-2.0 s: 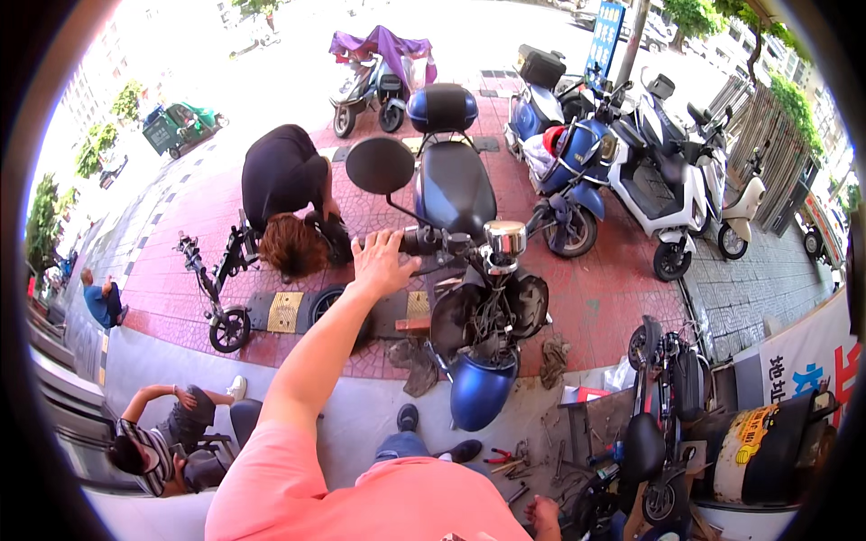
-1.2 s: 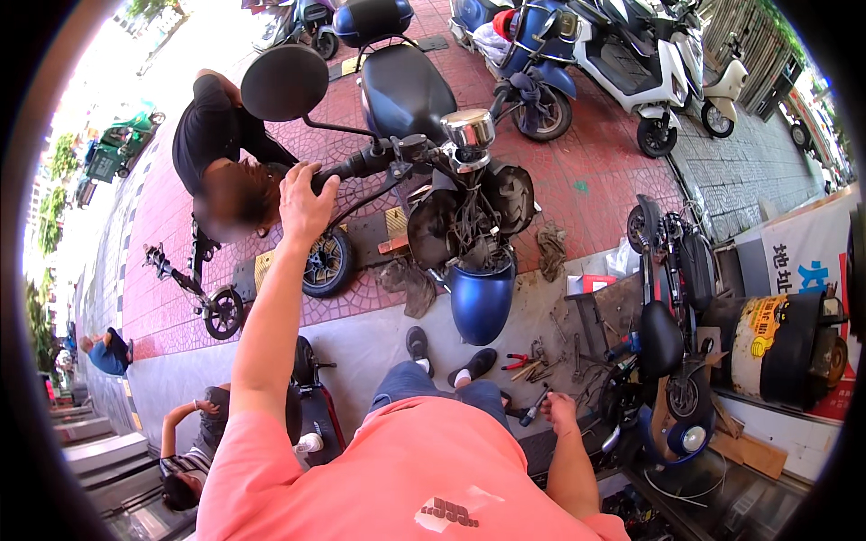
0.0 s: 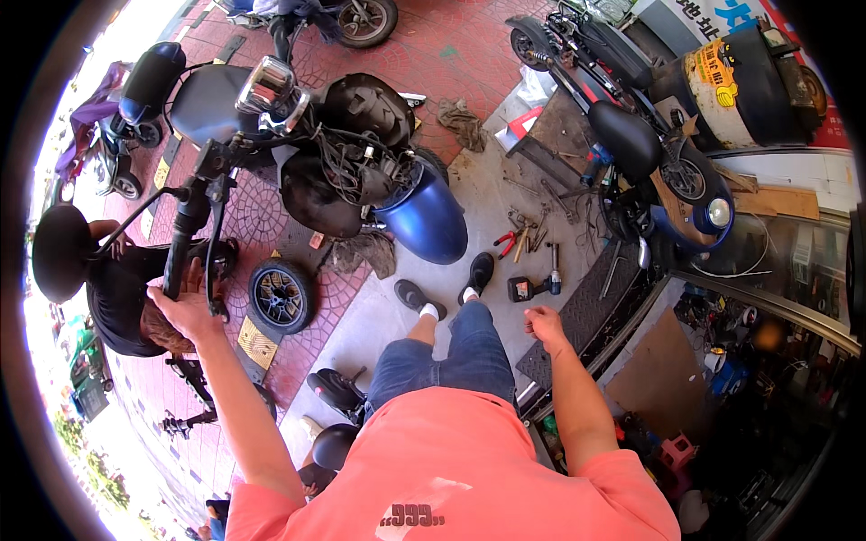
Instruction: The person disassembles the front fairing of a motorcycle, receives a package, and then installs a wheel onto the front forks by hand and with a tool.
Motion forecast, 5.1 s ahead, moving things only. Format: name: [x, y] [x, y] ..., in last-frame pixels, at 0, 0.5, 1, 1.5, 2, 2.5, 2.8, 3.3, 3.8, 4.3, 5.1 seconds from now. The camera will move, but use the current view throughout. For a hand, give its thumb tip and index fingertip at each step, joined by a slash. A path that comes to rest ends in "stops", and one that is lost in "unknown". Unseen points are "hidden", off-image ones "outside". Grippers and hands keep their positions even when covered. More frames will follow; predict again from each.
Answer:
small metal bolt: hidden hidden [519, 211] [520, 200] [479, 144] [448, 148] [448, 134] [450, 125] [409, 92] [392, 81] [316, 134]
black scooter handlebar with mirror: [223, 156] [222, 186] stops
left hand: [149, 289]/[174, 257] [276, 230]/[266, 223] unknown
right hand: [526, 311]/[526, 314] [544, 259]/[546, 258] [519, 215]/[524, 207] [518, 202]/[520, 199] [484, 151]/[483, 144] [458, 148]/[452, 140] [460, 132]/[449, 126] [456, 121]/[442, 114] [434, 87]/[420, 75] [412, 72]/[401, 74] [311, 131]/[312, 124]

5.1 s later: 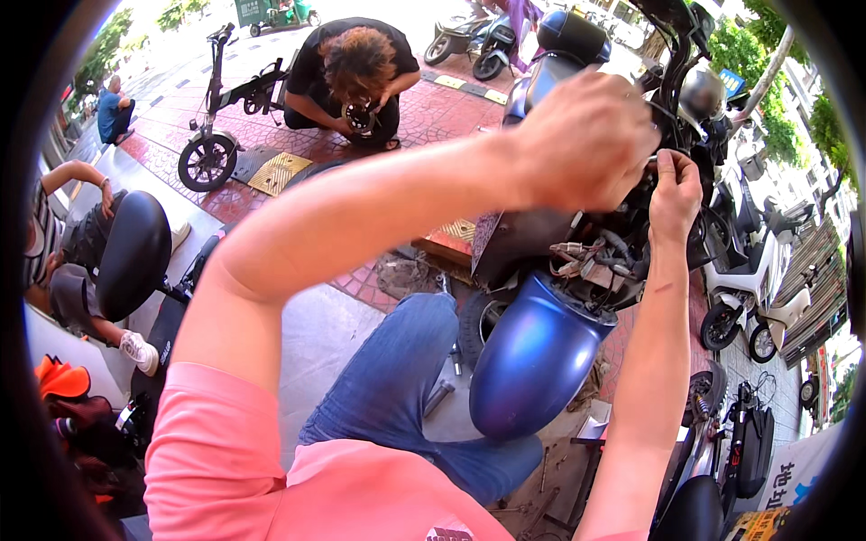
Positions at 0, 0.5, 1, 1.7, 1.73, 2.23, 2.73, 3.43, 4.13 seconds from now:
black scooter handlebar with mirror: [677, 20] [662, 26] [650, 31] [625, 33] [623, 34] [612, 39] [612, 44] [609, 38] [614, 37]
right hand: [664, 150]/[662, 154] [662, 157]/[674, 159] [661, 170]/[669, 161] [643, 171]/[653, 159] [642, 170]/[652, 158] [653, 165]/[658, 152] [649, 168]/[655, 155] [652, 164]/[657, 153] [660, 164]/[662, 163]

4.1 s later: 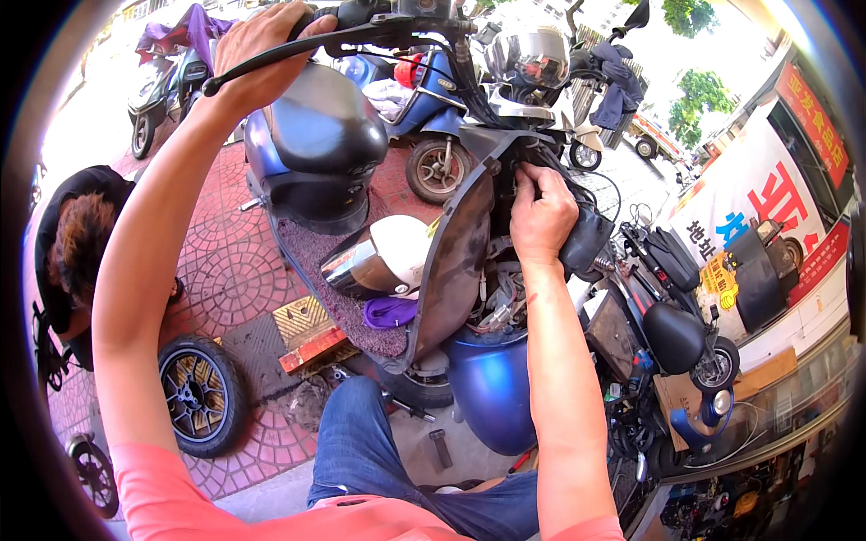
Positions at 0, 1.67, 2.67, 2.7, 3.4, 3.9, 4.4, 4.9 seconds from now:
black scooter handlebar with mirror: [399, 22] [419, 18] [407, 22] [407, 23] [396, 23] [401, 22] [398, 5] [393, 15]
left hand: [331, 19]/[306, 20] [502, 85]/[506, 81] [481, 88]/[475, 93] [480, 88]/[474, 91] [481, 84]/[473, 90] [483, 83]/[472, 89] [477, 64]/[465, 71] [476, 81]/[465, 87]
right hand: [526, 172]/[528, 169] [539, 173]/[538, 170] [553, 161]/[566, 134] [548, 167]/[560, 142] [535, 174]/[546, 153] [530, 171]/[547, 158] [530, 145]/[545, 120] [512, 164]/[519, 150]

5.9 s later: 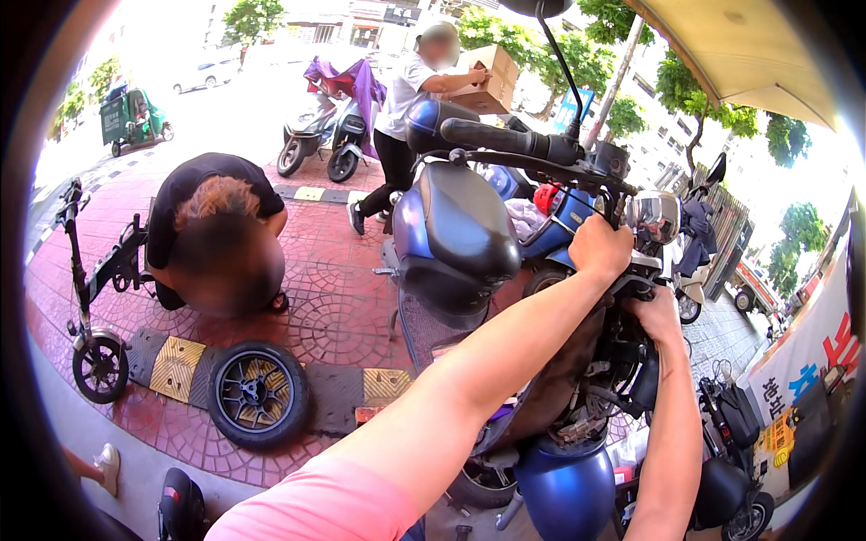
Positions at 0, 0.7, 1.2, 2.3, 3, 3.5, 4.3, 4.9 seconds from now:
brown cardboard box: [483, 81] [483, 81] [483, 81] [483, 81] [746, 458] [731, 512] hidden hidden
black scooter handlebar with mirror: [575, 162] [572, 160] [574, 162] [569, 169] [610, 184] [610, 184] hidden hidden
left hand: [620, 229]/[609, 231] [619, 231]/[605, 235] [621, 240]/[606, 239] [610, 231]/[606, 241] [670, 380]/[674, 388] [716, 387]/[722, 403] outside outside
right hand: [626, 302]/[627, 292] [626, 308]/[629, 300] [628, 310]/[634, 304] [797, 394]/[774, 402] unknown

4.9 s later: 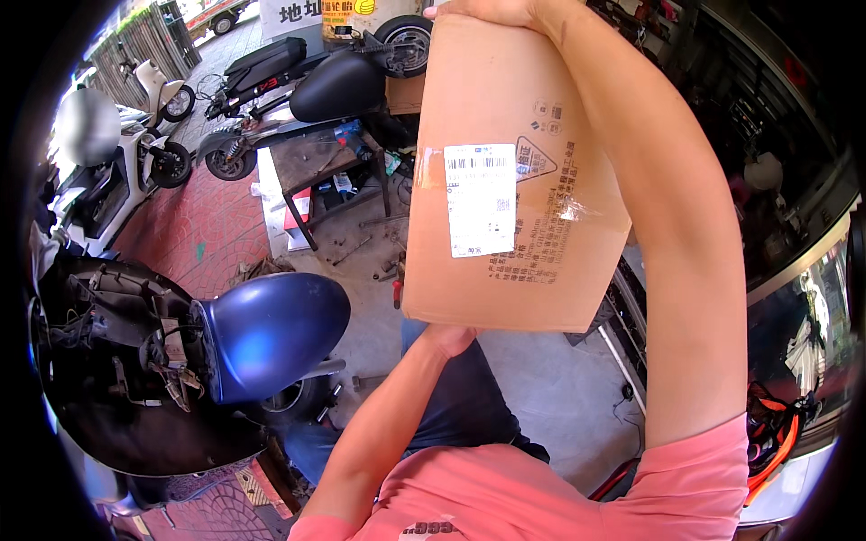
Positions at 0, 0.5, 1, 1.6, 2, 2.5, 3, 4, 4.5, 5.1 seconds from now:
brown cardboard box: [511, 183] [496, 180] [503, 184] [516, 192] [524, 194] [558, 207] [627, 246] [619, 238] [659, 250] [643, 283]
left hand: [489, 294]/[495, 278] [490, 296]/[498, 279] [496, 294]/[507, 277] [499, 291]/[513, 278] [501, 293]/[514, 281] [520, 301]/[531, 289] [558, 316]/[567, 302] [551, 291]/[552, 296] [605, 294]/[605, 306] [480, 245]/[478, 245]
right hand: [424, 12]/[433, 31] [399, 17]/[430, 45] [429, 12]/[453, 41] [469, 16]/[483, 44] [486, 16]/[505, 42] [527, 20]/[546, 50] [628, 38]/[635, 66] [642, 150]/[634, 173] [674, 201]/[688, 204] [651, 269]/[664, 271]

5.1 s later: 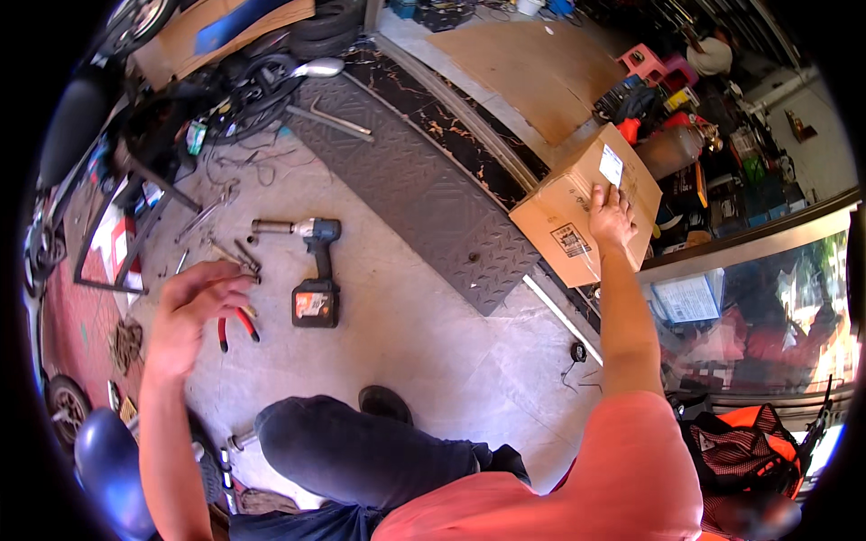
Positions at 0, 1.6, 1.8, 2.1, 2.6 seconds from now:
brown cardboard box: [582, 210] [582, 190] stops
right hand: [594, 187]/[614, 186] [129, 509]/[95, 464] [119, 492]/[85, 452] [112, 469]/[88, 424] [95, 420]/[81, 384]

